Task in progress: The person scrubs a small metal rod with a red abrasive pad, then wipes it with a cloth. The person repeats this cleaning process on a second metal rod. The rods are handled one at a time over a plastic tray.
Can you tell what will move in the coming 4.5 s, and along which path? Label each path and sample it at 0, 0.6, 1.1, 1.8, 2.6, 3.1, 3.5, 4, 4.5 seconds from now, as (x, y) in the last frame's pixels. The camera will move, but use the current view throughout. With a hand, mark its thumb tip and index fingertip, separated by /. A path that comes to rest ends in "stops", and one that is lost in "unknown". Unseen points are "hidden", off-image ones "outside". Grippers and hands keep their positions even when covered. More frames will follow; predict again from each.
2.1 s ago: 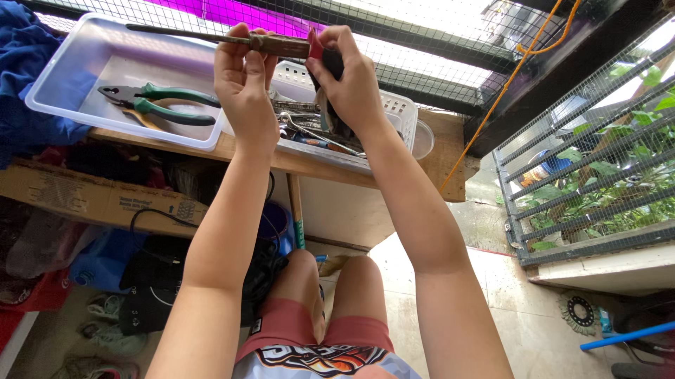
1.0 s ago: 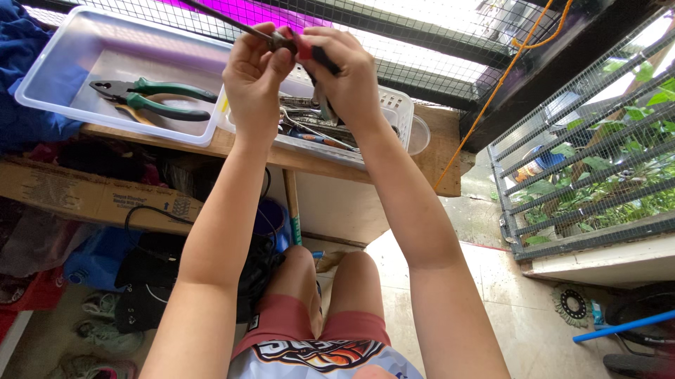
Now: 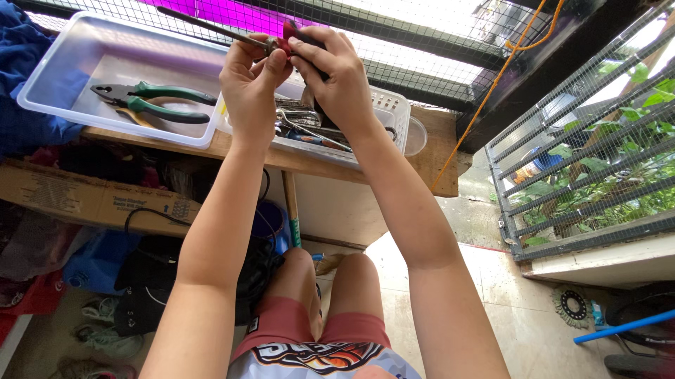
screwdriver with brown handle: (237, 36) (240, 45) (241, 52) hidden hidden hidden (85, 265) (173, 277) (156, 273)
red and black abrasive pad: (302, 43) (305, 44) (302, 46) (326, 83) (296, 76) (237, 93) (169, 289) (193, 321) (186, 323)
left hand: (281, 53)/(272, 43) (291, 56)/(274, 40) (290, 58)/(271, 43) (265, 59)/(259, 83) unknown
right hand: (294, 60)/(291, 40) (296, 58)/(297, 38) (293, 62)/(294, 41) (313, 68)/(318, 76) (292, 77)/(294, 64) (241, 107)/(233, 98) (188, 296)/(167, 290) (214, 324)/(195, 320) (204, 327)/(186, 322)

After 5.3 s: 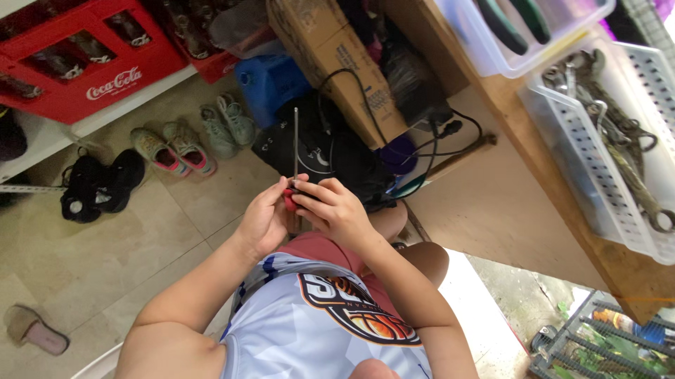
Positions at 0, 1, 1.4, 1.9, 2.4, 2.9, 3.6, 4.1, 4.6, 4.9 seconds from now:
screwdriver with brown handle: (295, 171) (263, 179) (268, 171) (295, 174) (302, 176) (302, 173) (304, 170) (314, 173) (314, 170) (320, 172)
red and black abrasive pad: (294, 197) (288, 213) (280, 223) (292, 195) (298, 191) (295, 188) (296, 184) stops
left hand: (280, 178)/(301, 177) (253, 179)/(269, 173) (262, 181)/(282, 169) (282, 190)/(306, 175) (293, 201)/(306, 186) (289, 200)/(294, 174) (297, 201)/(295, 180) (301, 207)/(296, 185) (301, 202)/(302, 186) (300, 204)/(296, 185)
right hand: (299, 216)/(294, 200) (296, 226)/(287, 219) (291, 236)/(280, 227) (306, 213)/(293, 200) (310, 205)/(300, 192) (304, 201)/(298, 189) (307, 198)/(298, 187) stops

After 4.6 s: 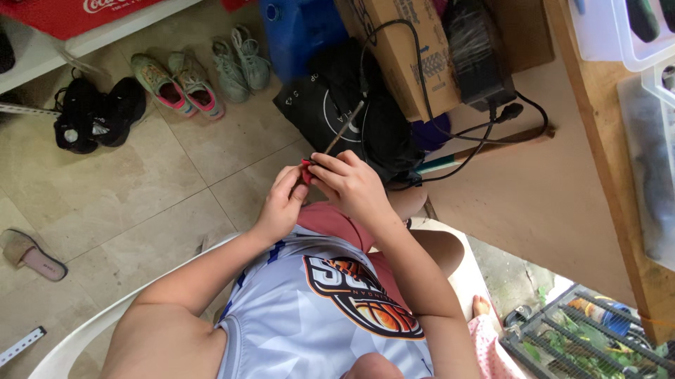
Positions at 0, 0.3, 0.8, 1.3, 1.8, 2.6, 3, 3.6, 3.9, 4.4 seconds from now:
screwdriver with brown handle: (326, 152) (333, 154) (321, 150) (320, 153) (323, 152) (323, 157) (327, 157) (332, 159) (329, 160) (321, 165)
red and black abrasive pad: (309, 169) (310, 167) (315, 170) (313, 172) (313, 163) (313, 168) (324, 159) (320, 165) (328, 161) (313, 172)
left hand: (306, 185)/(309, 168) (304, 188)/(303, 166) (290, 172)/(311, 169) (296, 176)/(312, 174) (292, 173)/(312, 179) (295, 178)/(311, 177) (310, 190)/(302, 175) (314, 190)/(310, 168) (309, 190)/(309, 169) (293, 180)/(305, 179)
right hand: (315, 182)/(311, 166) (311, 183)/(308, 167) (324, 179)/(317, 168) (321, 181)/(316, 167) (321, 175)/(317, 158) (320, 182)/(313, 166) (325, 174)/(324, 158) (326, 180)/(324, 164) (331, 175)/(332, 160) (320, 190)/(312, 174)

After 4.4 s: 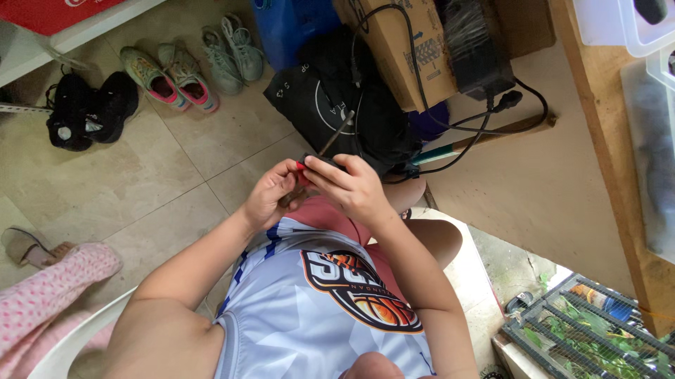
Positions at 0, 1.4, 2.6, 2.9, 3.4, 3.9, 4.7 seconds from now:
screwdriver with brown handle: (317, 158) (322, 155) (331, 173) (326, 174) (325, 174) stops
red and black abrasive pad: (309, 166) (309, 168) (351, 154) (388, 136) (323, 171) (316, 173) (321, 167)
left hand: (289, 174)/(300, 172) (300, 177)/(304, 173) (312, 192)/(319, 187) (305, 182)/(322, 188) (300, 181)/(314, 194) (300, 184)/(311, 203) (299, 177)/(308, 199)
right hand: (317, 184)/(307, 169) (317, 184)/(309, 164) (353, 168)/(353, 151) (379, 152)/(386, 137) (321, 196)/(326, 173) (326, 198)/(316, 176) (337, 186)/(322, 162)

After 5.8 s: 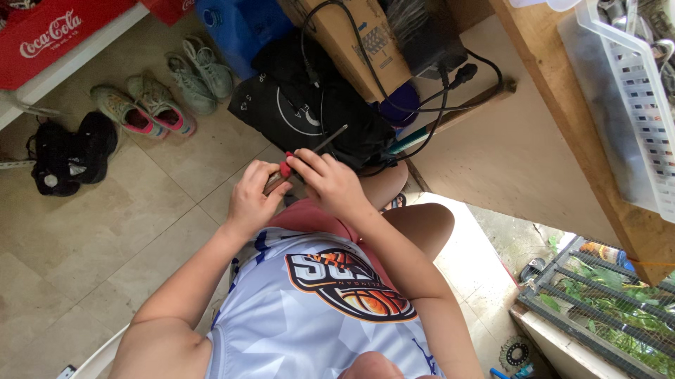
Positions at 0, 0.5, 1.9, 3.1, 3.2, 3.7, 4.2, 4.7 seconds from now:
red and black abrasive pad: (291, 166) (324, 141) (297, 176) (303, 162) (298, 166) (302, 163) (303, 162) (290, 181)
left hand: (290, 184)/(279, 170) (287, 183)/(278, 171) (276, 175)/(292, 188) (281, 181)/(297, 191) (280, 177)/(293, 193) (294, 183)/(293, 179) (298, 188)/(288, 174) (282, 187)/(281, 178)
right hand: (311, 184)/(290, 157) (339, 160)/(326, 130) (313, 189)/(292, 171) (319, 182)/(304, 163) (314, 187)/(299, 168) (320, 184)/(302, 165) (322, 185)/(303, 162) (300, 198)/(289, 169)

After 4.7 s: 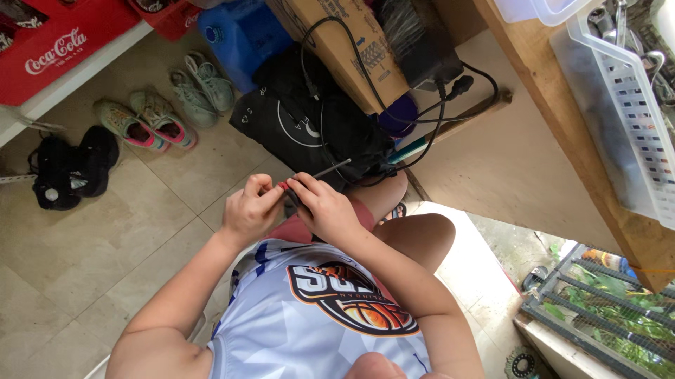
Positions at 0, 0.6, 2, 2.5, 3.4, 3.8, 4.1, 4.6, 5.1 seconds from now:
screwdriver with brown handle: (302, 182) (303, 178) (302, 177) (303, 176) (309, 175) (310, 175) (309, 177) (314, 170) (314, 173)
red and black abrasive pad: (290, 193) (296, 178) (355, 143) (324, 153) (297, 184) (297, 182) (302, 180) (305, 177) (310, 172)
left hand: (282, 198)/(282, 189) (281, 187)/(291, 196) (285, 193)/(294, 201) (288, 194)/(296, 199) (293, 199)/(285, 186) (293, 199)/(287, 187) (288, 193)/(300, 198) (300, 210)/(293, 191) (289, 190)/(307, 191)
right hand: (300, 209)/(289, 180) (312, 194)/(293, 179) (354, 156)/(355, 131) (332, 181)/(325, 151) (316, 202)/(297, 174) (314, 201)/(296, 178) (314, 198)/(299, 182) (318, 199)/(302, 179) (323, 186)/(307, 172)

